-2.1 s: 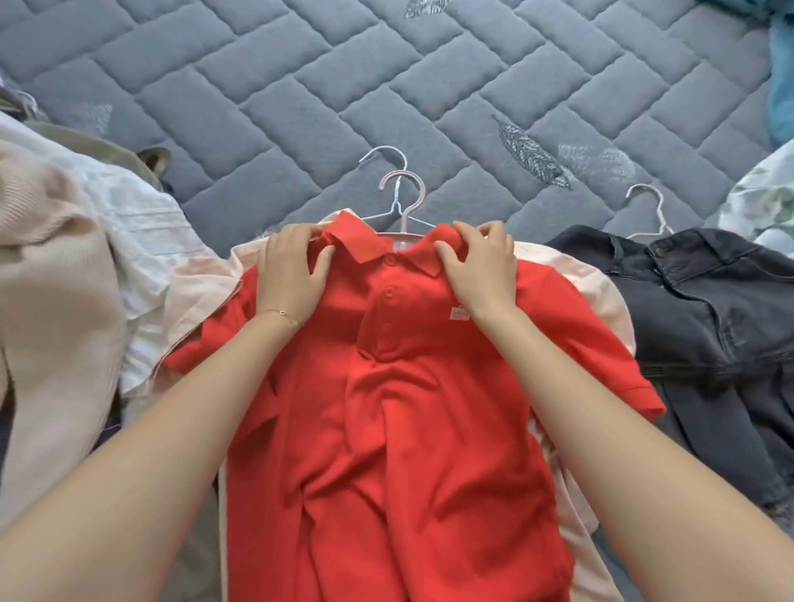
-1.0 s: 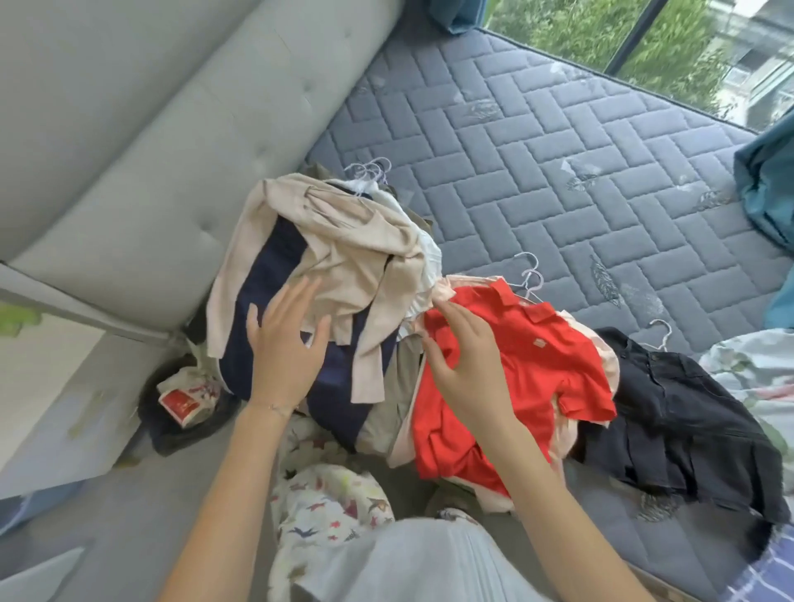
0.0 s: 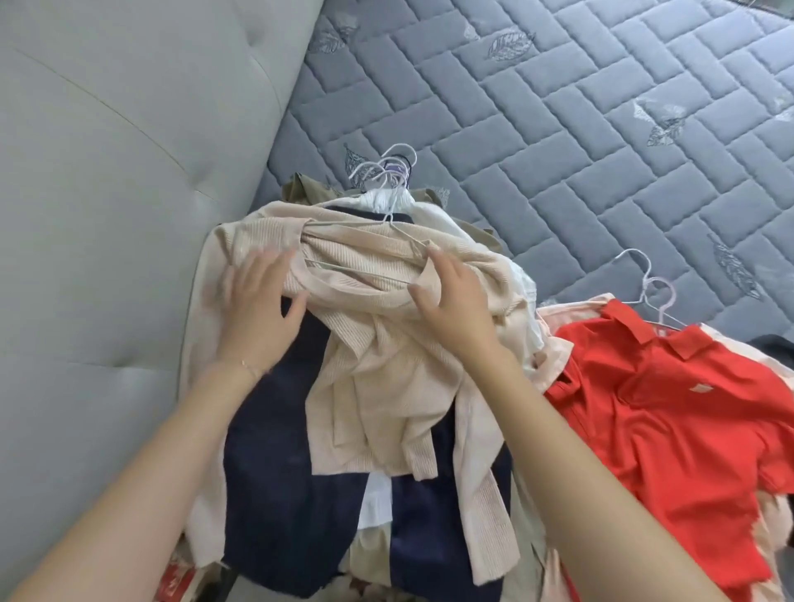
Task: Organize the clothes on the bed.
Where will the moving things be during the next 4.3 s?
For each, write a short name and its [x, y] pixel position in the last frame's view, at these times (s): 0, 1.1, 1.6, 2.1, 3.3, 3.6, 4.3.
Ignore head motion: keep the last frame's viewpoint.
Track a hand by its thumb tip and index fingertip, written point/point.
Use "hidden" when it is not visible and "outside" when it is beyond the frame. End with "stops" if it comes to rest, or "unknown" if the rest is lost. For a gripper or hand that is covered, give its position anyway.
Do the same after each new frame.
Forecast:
beige ribbed sweater on hanger: [372, 354] [374, 468] outside outside [757, 569] [639, 487] [641, 480]
left hand: [301, 291]/[288, 250] [217, 355]/[215, 352] unknown
right hand: [414, 284]/[428, 246] [563, 436]/[571, 471] unknown

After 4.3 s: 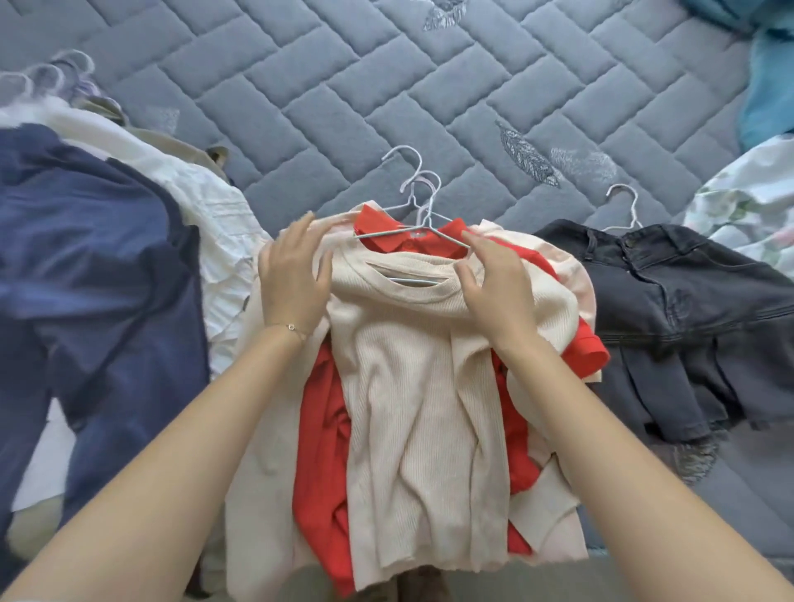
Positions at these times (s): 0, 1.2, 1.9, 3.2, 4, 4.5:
beige ribbed sweater on hanger: [416, 403] [431, 365] stops
navy track pants on hanger: [87, 298] [87, 298] [87, 298] [46, 330] outside hidden

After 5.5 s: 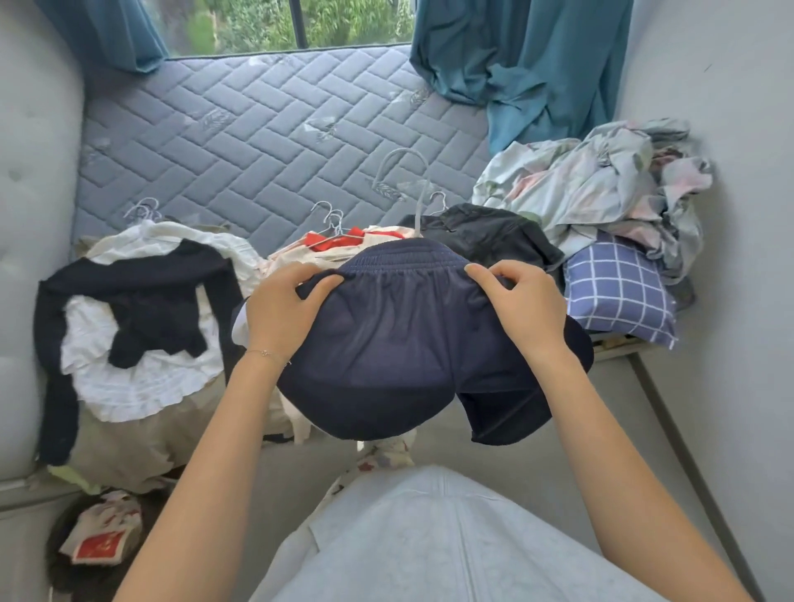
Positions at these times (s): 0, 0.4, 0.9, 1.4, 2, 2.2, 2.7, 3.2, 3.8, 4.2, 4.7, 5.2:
navy track pants on hanger: [409, 341] [472, 287] [569, 241] [535, 212] [474, 265] stops
left hand: [332, 272]/[332, 271] [420, 212]/[416, 213] [523, 181]/[514, 184] [477, 155]/[473, 163] [431, 217]/[427, 216] [438, 222]/[432, 212] [468, 214]/[455, 195] [432, 303]/[400, 285] [223, 508]/[174, 500] [61, 476]/[17, 466] outside outside
right hand: [470, 264]/[486, 295] [542, 212]/[553, 245] [632, 156]/[642, 184] [563, 125]/[576, 147] [480, 202]/[487, 208] [483, 206]/[483, 198] [505, 194]/[500, 170] [486, 254]/[467, 225] [277, 435]/[239, 400] [140, 385]/[106, 355] [80, 300]/[55, 274] [81, 243]/[84, 220]

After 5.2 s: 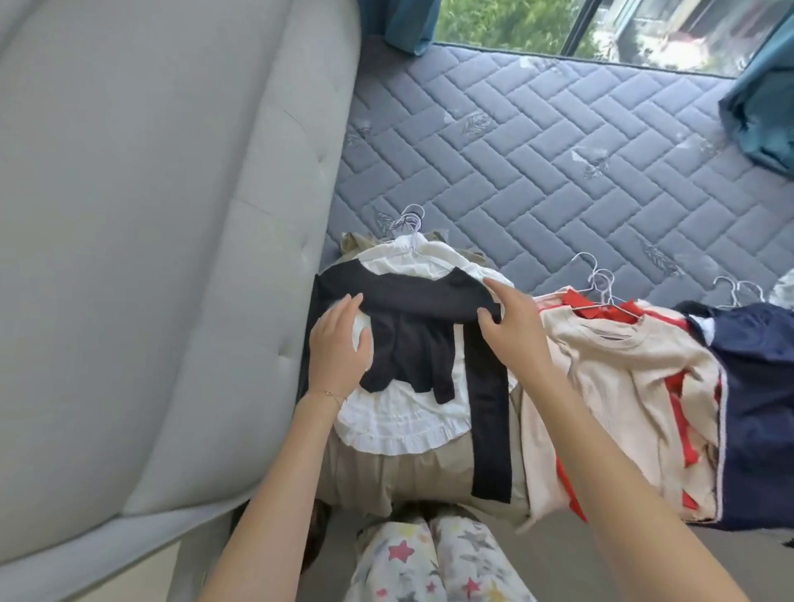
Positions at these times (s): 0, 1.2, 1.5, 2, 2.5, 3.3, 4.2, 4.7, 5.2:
black long-sleeve top on hanger: [409, 329] [410, 332] [412, 342] [469, 423] [674, 554] [654, 433] [602, 415] [610, 402] [610, 402]
left hand: [364, 327]/[359, 296] [348, 279]/[351, 271] [342, 288]/[348, 282] [392, 366]/[392, 365] [626, 496]/[638, 504] [634, 354]/[632, 353] [577, 335]/[574, 316] [598, 405]/[574, 379] [450, 432]/[428, 401]
right hand: [482, 309]/[483, 277] [459, 297]/[455, 293] [483, 326]/[478, 324] [621, 425]/[612, 406] outside outside/[789, 362] [668, 342]/[666, 322] [744, 385]/[733, 357] [580, 417]/[567, 386]

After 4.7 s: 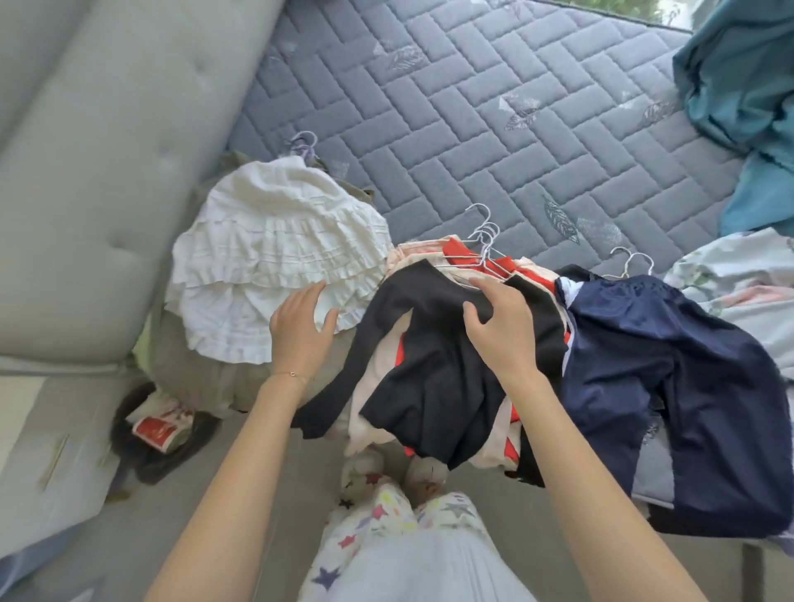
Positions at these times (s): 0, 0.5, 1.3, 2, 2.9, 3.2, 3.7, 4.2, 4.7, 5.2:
white ruffled skirt on hanger: [279, 254] [279, 254] [279, 254] [289, 264] [212, 273] [168, 304] [276, 392] [462, 457] [592, 415] [679, 400]
left hand: [329, 307]/[319, 282] [163, 304]/[156, 276] [185, 201]/[185, 181] [247, 181]/[244, 172] [106, 191]/[100, 202] [17, 207]/[20, 213] [148, 317]/[137, 323] [420, 417]/[397, 412] [630, 361]/[610, 355] [769, 351]/[745, 359]
right hand: [465, 304]/[467, 278] [278, 305]/[278, 277] [256, 202]/[265, 185] [310, 193]/[317, 178] [208, 222]/[215, 229] [131, 265]/[142, 273] [278, 432]/[281, 436] [587, 562]/[587, 565] outside outside

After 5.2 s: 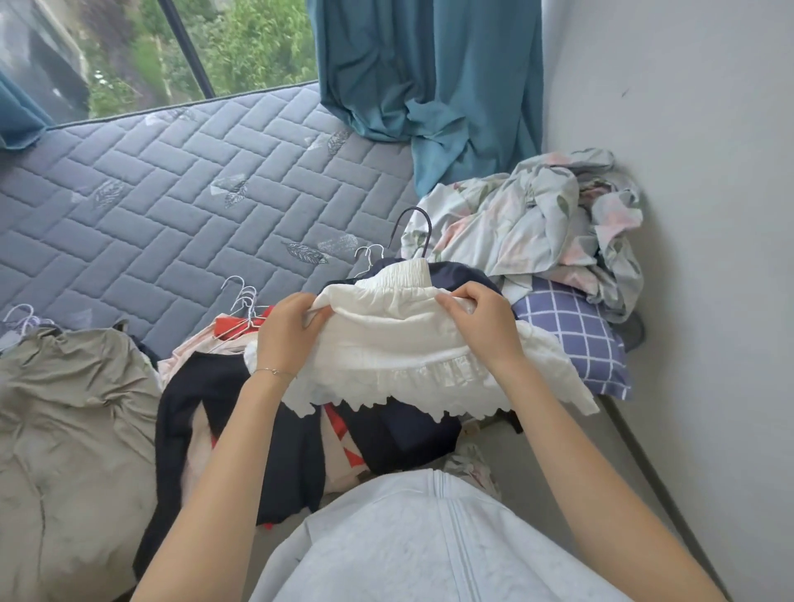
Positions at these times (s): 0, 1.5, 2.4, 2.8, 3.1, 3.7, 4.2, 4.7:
white ruffled skirt on hanger: [397, 348] [410, 338] [431, 317] stops
left hand: [329, 306]/[322, 319] [363, 303]/[353, 295] [217, 600]/outside outside outside outside outside outside
right hand: [442, 292]/[452, 304] [414, 281]/[412, 275] [303, 460]/[276, 437] outside outside outside outside outside

